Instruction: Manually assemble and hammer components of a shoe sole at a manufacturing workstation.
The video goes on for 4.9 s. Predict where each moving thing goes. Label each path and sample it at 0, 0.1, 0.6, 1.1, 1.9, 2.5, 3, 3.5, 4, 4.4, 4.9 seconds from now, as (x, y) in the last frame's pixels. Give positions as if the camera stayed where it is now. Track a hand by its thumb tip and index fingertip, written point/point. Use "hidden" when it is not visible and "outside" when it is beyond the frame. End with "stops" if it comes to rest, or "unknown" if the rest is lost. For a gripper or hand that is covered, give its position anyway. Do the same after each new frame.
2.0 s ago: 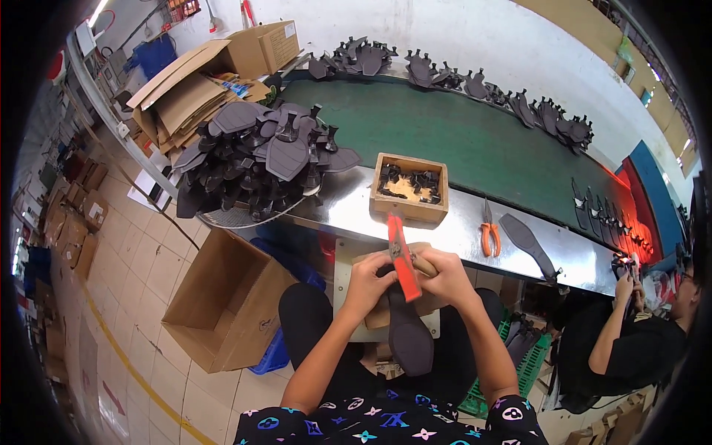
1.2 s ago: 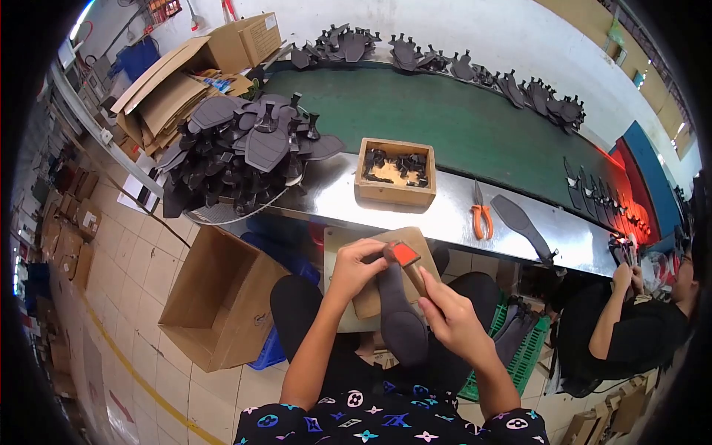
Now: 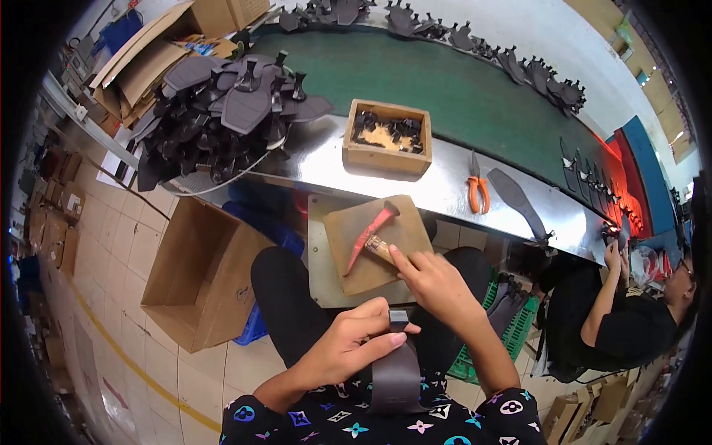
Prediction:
red-headed hammer with wooden handle: (380, 247) (377, 251) (384, 259) (384, 259) (384, 259) (384, 259) (384, 259) (393, 261) (509, 314) (482, 320) (541, 238)
dark heeled shoe sole: (396, 373) (392, 376) (396, 418) (404, 433) (339, 238) hidden hidden hidden hidden hidden hidden
dark heeled shoe sole: (518, 201) (518, 201) (518, 201) (518, 201) (518, 201) (518, 201) (523, 167) (320, 273) (386, 257) stops
small black heel tip: (398, 317) (398, 323) (441, 380) (447, 388) hidden hidden hidden hidden hidden hidden hidden
left hand: (399, 339)/(408, 336) (398, 344)/(408, 344) (429, 392)/(435, 410) (431, 414)/(428, 414) (322, 252)/(317, 216) (170, 70)/(166, 73) (326, 146)/(339, 67) (309, 237)/(305, 220) (391, 135)/(384, 133) (377, 133)/(379, 127) (420, 278)/(425, 260)
right hand: (407, 276)/(399, 247) (395, 289)/(389, 264) (444, 392)/(427, 372) (455, 399)/(432, 376) (481, 254)/(517, 201) (511, 266)/(516, 256) (486, 161)/(475, 161) (411, 292)/(438, 249) (475, 320)/(466, 321) (436, 332)/(432, 305) (448, 289)/(438, 255)

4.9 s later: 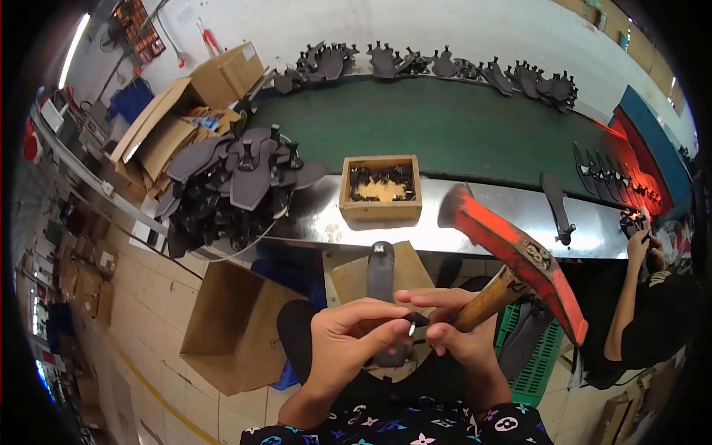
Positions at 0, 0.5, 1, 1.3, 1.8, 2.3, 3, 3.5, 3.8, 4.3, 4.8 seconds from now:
red-headed hammer with wooden handle: (514, 273) (456, 242) (392, 256) (372, 278) (406, 292) (406, 289) (386, 292) (390, 302) stops
dark heeled shoe sole: (382, 291) (387, 312) (398, 330) (398, 332) (399, 330) (400, 331) (400, 420) outside outside (396, 441) (364, 324)
small black heel tip: (416, 322) (409, 269) (380, 274) hidden hidden hidden (407, 372) (418, 412) (414, 424) hidden hidden
left hand: (399, 324)/(404, 308) (391, 263)/(384, 246) (384, 285)/(379, 270) (384, 286)/(380, 271) (379, 287)/(381, 271) (386, 301)/(348, 248) (404, 390)/(390, 395) (403, 429)/(415, 437) (397, 436)/(406, 443) (416, 426)/(407, 428) (347, 347)/(350, 328)
right hand: (425, 332)/(416, 302) (413, 278)/(413, 272) (390, 279)/(387, 268) (397, 286)/(390, 274) (418, 336)/(419, 298) (422, 336)/(416, 299) (422, 317)/(402, 296) (422, 420)/(407, 403) (414, 426)/(405, 412) (432, 424)/(422, 409) (534, 281)/(533, 282)

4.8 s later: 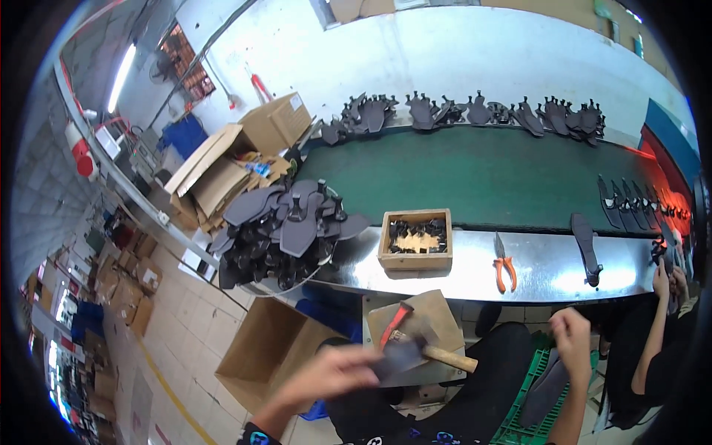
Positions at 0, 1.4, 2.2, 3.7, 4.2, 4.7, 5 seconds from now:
red-headed hammer with wooden handle: (423, 349) (496, 357) (527, 321) (404, 312) (429, 293) (441, 336) (429, 320)
dark heeled shoe sole: (392, 358) (249, 227) stops
dark heeled shoe sole: (585, 247) (392, 350) (403, 344) (409, 372) stops
small black heel tip: hidden hidden (425, 251) hidden (412, 314) stops
left hand: (373, 376)/(378, 360) (403, 319)/(383, 300) (420, 249)/(425, 255) (416, 327)/(412, 313) (412, 323)/(414, 311) (413, 329)/(406, 301) (416, 336)/(380, 288)
right hand: (557, 321)/(556, 322) (502, 397)/(511, 398) (489, 334)/(495, 311) (419, 325)/(415, 311) (425, 331)/(429, 310) (438, 367)/(440, 331) (440, 354)/(436, 320)

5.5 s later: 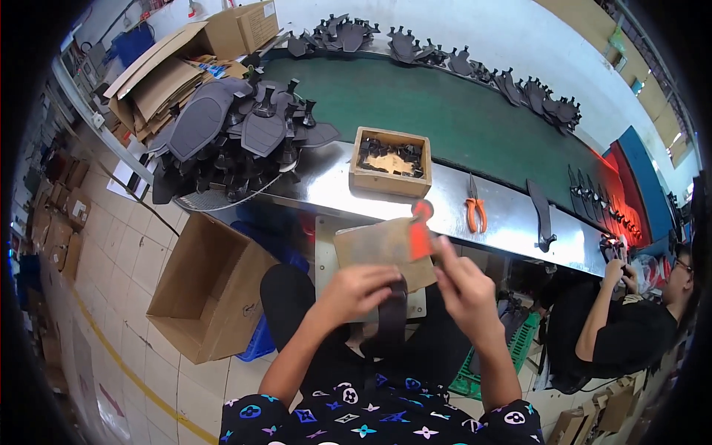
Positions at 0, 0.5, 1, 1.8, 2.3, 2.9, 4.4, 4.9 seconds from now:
red-headed hammer with wooden handle: (426, 239) (396, 276) (396, 276) (396, 276) (396, 276) (396, 276) (516, 328) (528, 326)
dark heeled shoe sole: (389, 320) (393, 387) (399, 401) (398, 331) (328, 187) (324, 170) stops
dark heeled shoe sole: (541, 212) (541, 212) (541, 212) (541, 212) (541, 212) (538, 203) (316, 328) (409, 285)
small black heel tip: (394, 280) (412, 337) (430, 351) hidden hidden hidden hidden hidden
left hand: (388, 294)/(395, 277) (414, 350)/(424, 364) (423, 370)/(439, 383) (387, 336)/(393, 313) (319, 174)/(319, 174) (411, 238)/(393, 180) (300, 307)/(307, 292) (418, 186)/(421, 172)
right hand: (439, 273)/(441, 239) (421, 340)/(394, 333) (433, 357)/(406, 356) (436, 273)/(427, 258) (431, 200)/(431, 194) (529, 206)/(524, 208) (502, 322)/(495, 328) (506, 318)/(502, 328)

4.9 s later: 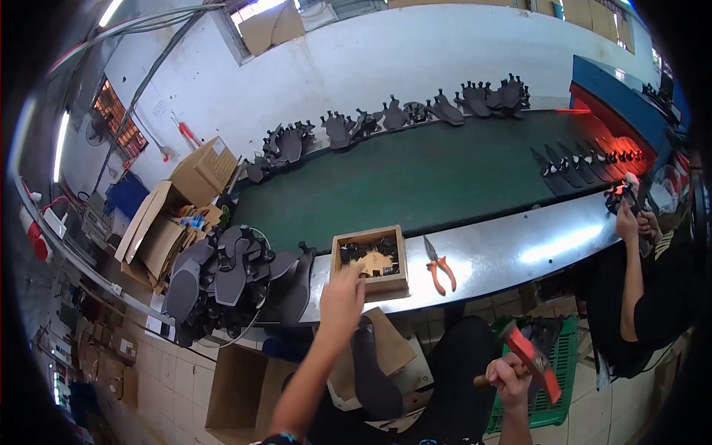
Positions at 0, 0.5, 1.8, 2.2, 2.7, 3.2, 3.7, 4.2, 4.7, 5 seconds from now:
red-headed hammer with wooden handle: (525, 364) (474, 321) (357, 342) (357, 336) (364, 336) (365, 327) (362, 322) (376, 325) (394, 349) (385, 357)
dark heeled shoe sole: (372, 373) (372, 373) (381, 389) (377, 388) (376, 385) stops
small black heel tip: hidden (376, 270) hidden hidden hidden hidden (354, 334) stops
left hand: (363, 281)/(362, 267) (372, 273)/(372, 270) (361, 342)/(354, 325) (358, 341)/(355, 330) (357, 342)/(355, 333) (359, 350)/(351, 343) (358, 344)/(350, 333) (358, 343)/(354, 330) (362, 352)/(340, 320) (369, 360)/(324, 319)
right hand: (496, 366)/(497, 376) (449, 323)/(449, 310) (368, 342)/(354, 332) (362, 345)/(357, 333) (364, 358)/(359, 333) (354, 348)/(353, 336) (363, 336)/(359, 326) (369, 349)/(367, 328) (373, 377)/(357, 348) (373, 373)/(355, 349)

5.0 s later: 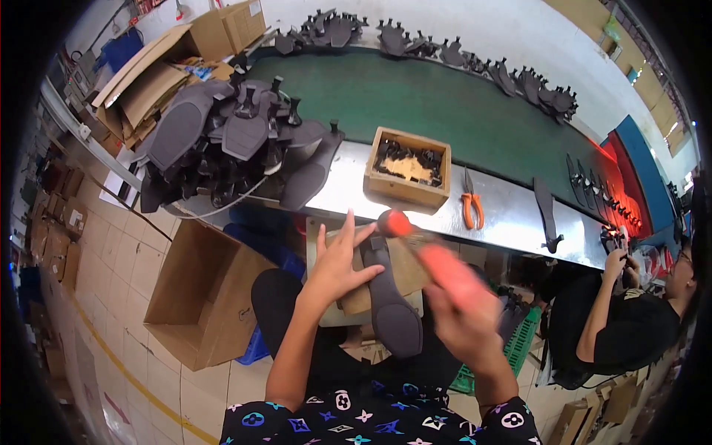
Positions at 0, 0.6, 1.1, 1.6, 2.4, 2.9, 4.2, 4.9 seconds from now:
red-headed hammer with wooden handle: (443, 273) (389, 255) (386, 285) (386, 285) (386, 285) (386, 285) (490, 309) (451, 230)
dark heeled shoe sole: (389, 300) (391, 385) (396, 434) (406, 443) (359, 266) (303, 165) stops
dark heeled shoe sole: (546, 212) (546, 212) (546, 212) (546, 212) (546, 212) (525, 217) (365, 295) (365, 295)
small black heel tip: (376, 241) (396, 330) (419, 383) hidden hidden hidden hidden hidden
left hand: (381, 273)/(347, 209) (395, 351)/(404, 340) (408, 403)/(428, 397) (410, 408)/(415, 397) (362, 248)/(363, 239) (410, 232)/(403, 169) (417, 181)/(412, 178) (400, 260)/(405, 254)
right hand: (432, 287)/(434, 252) (402, 275)/(396, 242) (425, 392)/(402, 371) (420, 407)/(393, 389) (496, 270)/(518, 235) (503, 214)/(502, 215) (478, 311)/(473, 315) (417, 262)/(414, 250)

